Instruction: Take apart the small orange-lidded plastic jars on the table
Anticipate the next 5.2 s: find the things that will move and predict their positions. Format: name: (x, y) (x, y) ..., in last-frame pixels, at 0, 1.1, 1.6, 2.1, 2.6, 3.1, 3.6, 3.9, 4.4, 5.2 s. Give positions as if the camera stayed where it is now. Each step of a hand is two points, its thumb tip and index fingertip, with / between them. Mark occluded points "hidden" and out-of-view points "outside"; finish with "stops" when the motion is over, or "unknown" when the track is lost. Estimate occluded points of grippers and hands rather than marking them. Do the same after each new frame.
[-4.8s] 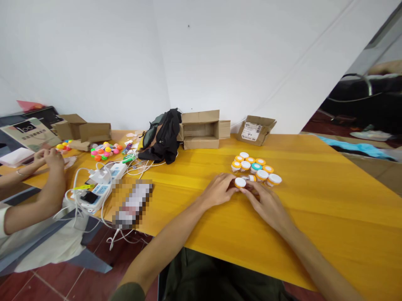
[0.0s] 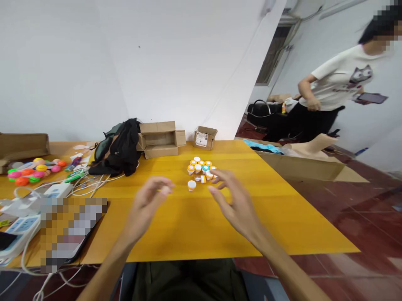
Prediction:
clear plastic jar cup: (192, 189) (182, 187) (181, 186) (181, 186) (182, 188) (179, 185) (172, 178) (169, 176) (164, 176) (158, 175)
left hand: (163, 191)/(165, 185) (183, 183)/(182, 186) (181, 181)/(181, 186) (180, 181)/(180, 189) (180, 180)/(176, 191) (179, 184)/(178, 186) (172, 180)/(174, 177) (168, 177)/(171, 171) (158, 177)/(160, 173) (184, 189)/(184, 190)

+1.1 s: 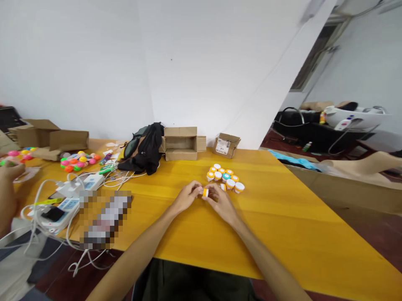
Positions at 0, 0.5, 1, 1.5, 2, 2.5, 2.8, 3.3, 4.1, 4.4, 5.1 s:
clear plastic jar cup: (201, 191) (200, 191) (200, 190) (201, 192) (198, 189) (191, 181) (188, 178) (184, 178) (177, 176) stops
left hand: (203, 188)/(201, 190) (201, 185)/(200, 190) (200, 184)/(199, 193) (199, 184)/(195, 194) (199, 187)/(197, 189) (191, 183)/(194, 180) (187, 179)/(191, 174) (177, 178)/(180, 174) (204, 193)/(204, 194) (203, 193)/(205, 195) (202, 190)/(203, 198)

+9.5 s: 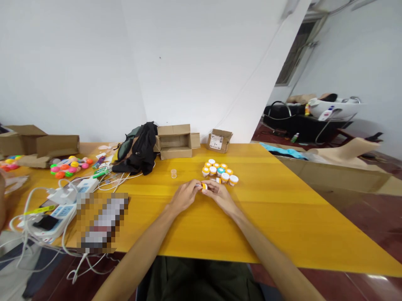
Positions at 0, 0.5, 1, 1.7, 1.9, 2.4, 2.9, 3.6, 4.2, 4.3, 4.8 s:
small white printed paper insert: (199, 186) (199, 187) (199, 186) (192, 181) (191, 180) (193, 182) (199, 185) (203, 185) (205, 185) (202, 185) (198, 188)
left hand: (199, 187)/(202, 188) (198, 187)/(200, 190) (198, 187)/(202, 189) (192, 183)/(193, 183) (190, 182)/(192, 181) (194, 183)/(195, 180) (203, 188)/(202, 184) (205, 190)/(205, 183) (197, 181)/(198, 182) (189, 179)/(193, 180) (179, 180)/(185, 180)
right hand: (201, 191)/(198, 185) (203, 190)/(198, 185) (203, 189)/(198, 184) (200, 191)/(201, 184) (199, 192)/(199, 186) (201, 190)/(202, 187) (201, 185)/(199, 189) (205, 182)/(207, 193) (205, 182)/(204, 192) (204, 183)/(204, 192) (200, 187)/(198, 190)

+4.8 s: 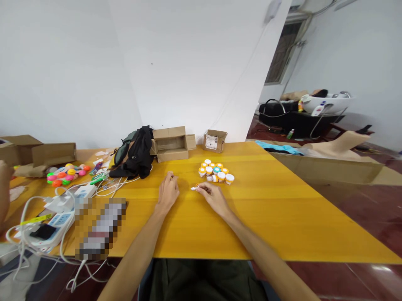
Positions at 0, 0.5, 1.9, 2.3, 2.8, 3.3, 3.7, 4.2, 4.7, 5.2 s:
small white printed paper insert: (194, 189) (194, 185) (186, 194) (186, 194) hidden hidden hidden hidden hidden hidden
left hand: (176, 182)/(182, 181) (200, 188)/(197, 185) (184, 184)/(189, 182) (191, 194)/(193, 187) (196, 196)/(198, 187) (195, 194)/(196, 191) (195, 194)/(195, 192) (192, 194)/(194, 191) (196, 194)/(195, 190) (199, 198)/(195, 194)

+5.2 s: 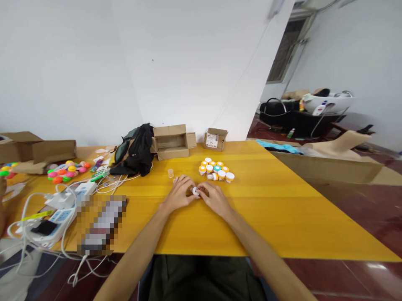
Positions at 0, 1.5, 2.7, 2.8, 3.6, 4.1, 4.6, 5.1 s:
left hand: (199, 196)/(195, 192) (193, 193)/(194, 190) (190, 194)/(192, 190) (187, 193)/(190, 189) (191, 192)/(196, 192) (191, 191)/(195, 194) (190, 189)/(194, 192) (192, 188)/(194, 191)

